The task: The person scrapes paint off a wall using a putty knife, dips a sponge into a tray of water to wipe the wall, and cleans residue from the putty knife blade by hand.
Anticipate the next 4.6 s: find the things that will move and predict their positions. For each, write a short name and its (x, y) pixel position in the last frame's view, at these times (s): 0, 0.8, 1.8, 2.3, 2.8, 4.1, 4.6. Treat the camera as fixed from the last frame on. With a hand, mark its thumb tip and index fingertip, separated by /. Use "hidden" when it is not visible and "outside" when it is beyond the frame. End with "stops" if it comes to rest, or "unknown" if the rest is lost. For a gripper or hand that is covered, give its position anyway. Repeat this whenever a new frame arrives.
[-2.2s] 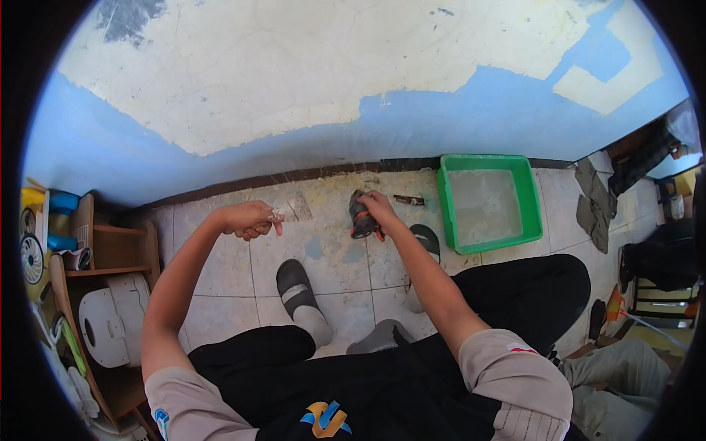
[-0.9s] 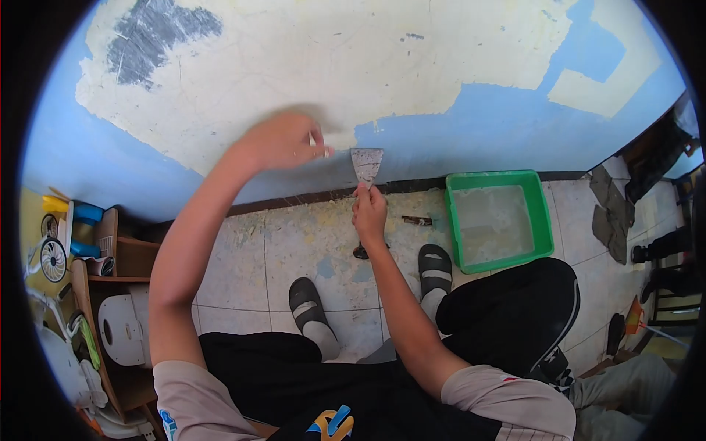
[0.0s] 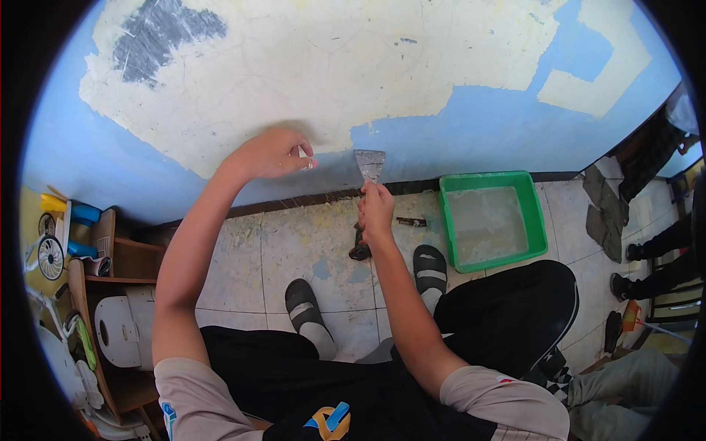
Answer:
metal putty knife: (371, 170) (404, 167) (393, 175) (390, 168) (450, 167) (366, 170) (365, 163)
left hand: (312, 163)/(304, 157) (311, 174)/(301, 165) (318, 185)/(309, 175) (310, 191)/(303, 180) (312, 191)/(305, 179) (353, 122)/(360, 114) (358, 157)/(356, 167)
right hand: (369, 180)/(365, 192) (406, 176)/(403, 187) (391, 188)/(384, 202) (389, 180)/(384, 196) (446, 176)/(438, 189) (365, 181)/(361, 200) (364, 176)/(361, 194)

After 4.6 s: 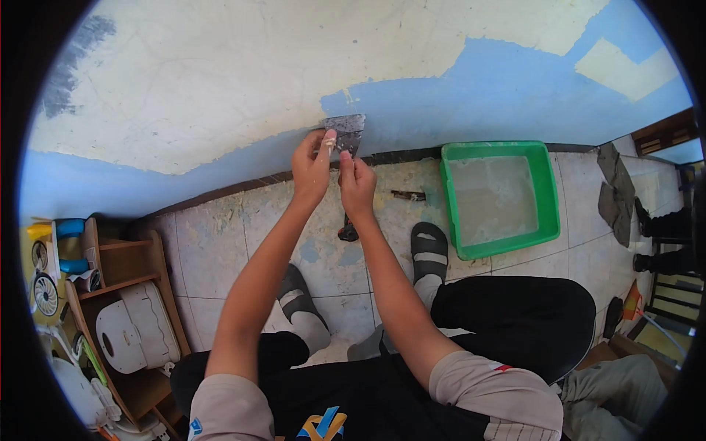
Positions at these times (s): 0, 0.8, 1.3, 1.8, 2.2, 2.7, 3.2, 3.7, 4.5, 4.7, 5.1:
left hand: (336, 133)/(335, 143) (336, 132)/(340, 147) (336, 130)/(343, 143) (334, 130)/(331, 145) (336, 130)/(343, 141) (334, 129)/(329, 147) (339, 135)/(343, 144) (341, 133)/(347, 145) stops
right hand: (346, 154)/(344, 175) (345, 159)/(334, 177) (345, 158)/(339, 177) (342, 159)/(326, 177) (346, 157)/(344, 172) (340, 157)/(327, 178) (348, 158)/(339, 168) (350, 153)/(351, 170) (349, 152)/(343, 166) stops

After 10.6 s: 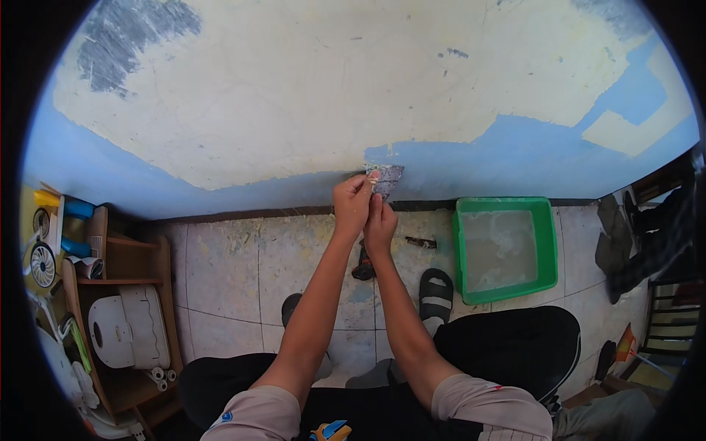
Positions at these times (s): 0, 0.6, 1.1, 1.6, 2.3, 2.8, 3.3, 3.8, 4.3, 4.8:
metal putty knife: (383, 184) (386, 177) (386, 186) (388, 184) (387, 179) (388, 184) (387, 181) (388, 173) (389, 174) (390, 165)
left hand: (374, 175)/(377, 186) (376, 166)/(380, 179) (377, 177)/(381, 188) (378, 175)/(382, 186) (377, 170)/(382, 181) (377, 172)/(380, 185) (376, 173)/(379, 187) (377, 163)/(379, 177) (381, 164)/(382, 180) (380, 153)/(382, 171)
right hand: (377, 195)/(364, 206) (380, 188)/(369, 199) (380, 197)/(371, 206) (382, 195)/(372, 202) (383, 193)/(375, 203) (385, 195)/(376, 202) (381, 193)/(372, 203) (382, 187)/(375, 200) stops

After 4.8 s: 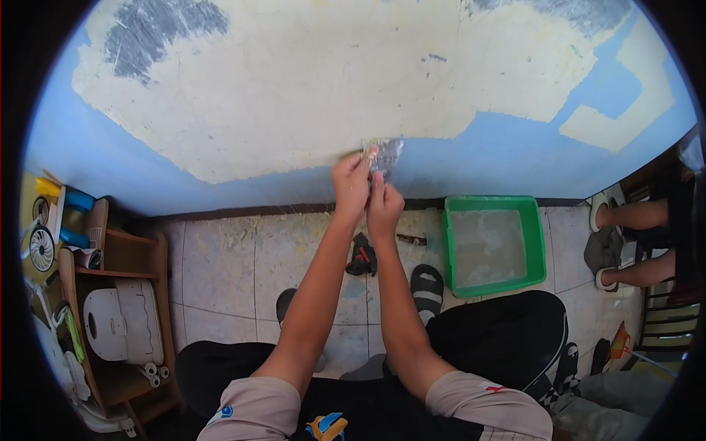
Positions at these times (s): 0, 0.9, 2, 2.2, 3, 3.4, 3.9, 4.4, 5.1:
metal putty knife: (382, 160) (378, 172) (380, 178) (381, 169) (382, 180) (381, 179) (387, 176) (379, 179) (387, 172)
left hand: (373, 148)/(374, 164) (370, 164)/(374, 174) (371, 169)/(374, 182) (372, 162)/(374, 176) (373, 169)/(377, 180) (372, 168)/(375, 180) (375, 168)/(380, 174) (370, 172)/(374, 183) (376, 164)/(379, 176)
right hand: (378, 177)/(372, 195) (374, 185)/(369, 204) (375, 191)/(367, 202) (374, 180)/(367, 190) (378, 189)/(376, 200) (376, 189)/(372, 202) (386, 187)/(391, 203) (375, 189)/(368, 204) (383, 183)/(377, 198)

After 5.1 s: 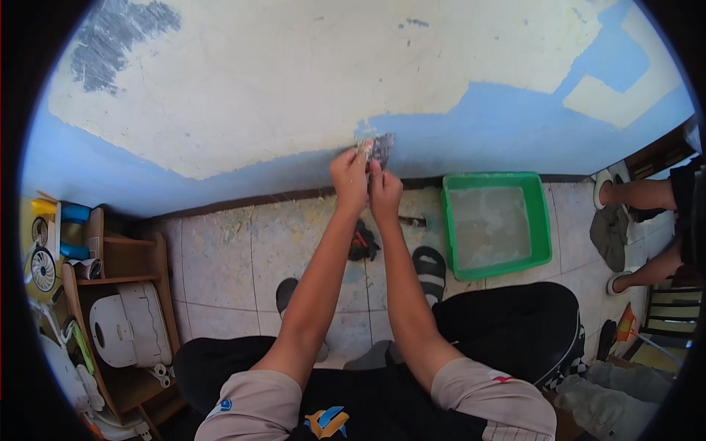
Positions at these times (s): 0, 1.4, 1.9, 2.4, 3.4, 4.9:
metal putty knife: (377, 152) (367, 181) (350, 214) (363, 187) (384, 167) (372, 157)
left hand: (365, 145)/(369, 158) (350, 208)/(344, 194) (297, 217)/(288, 207) (353, 189)/(356, 186) (377, 159)/(380, 160) (362, 151)/(367, 158)
right hand: (373, 165)/(369, 180) (370, 199)/(374, 205) (358, 226)/(364, 217) (368, 203)/(364, 218) (382, 180)/(377, 197) (371, 172)/(365, 191)

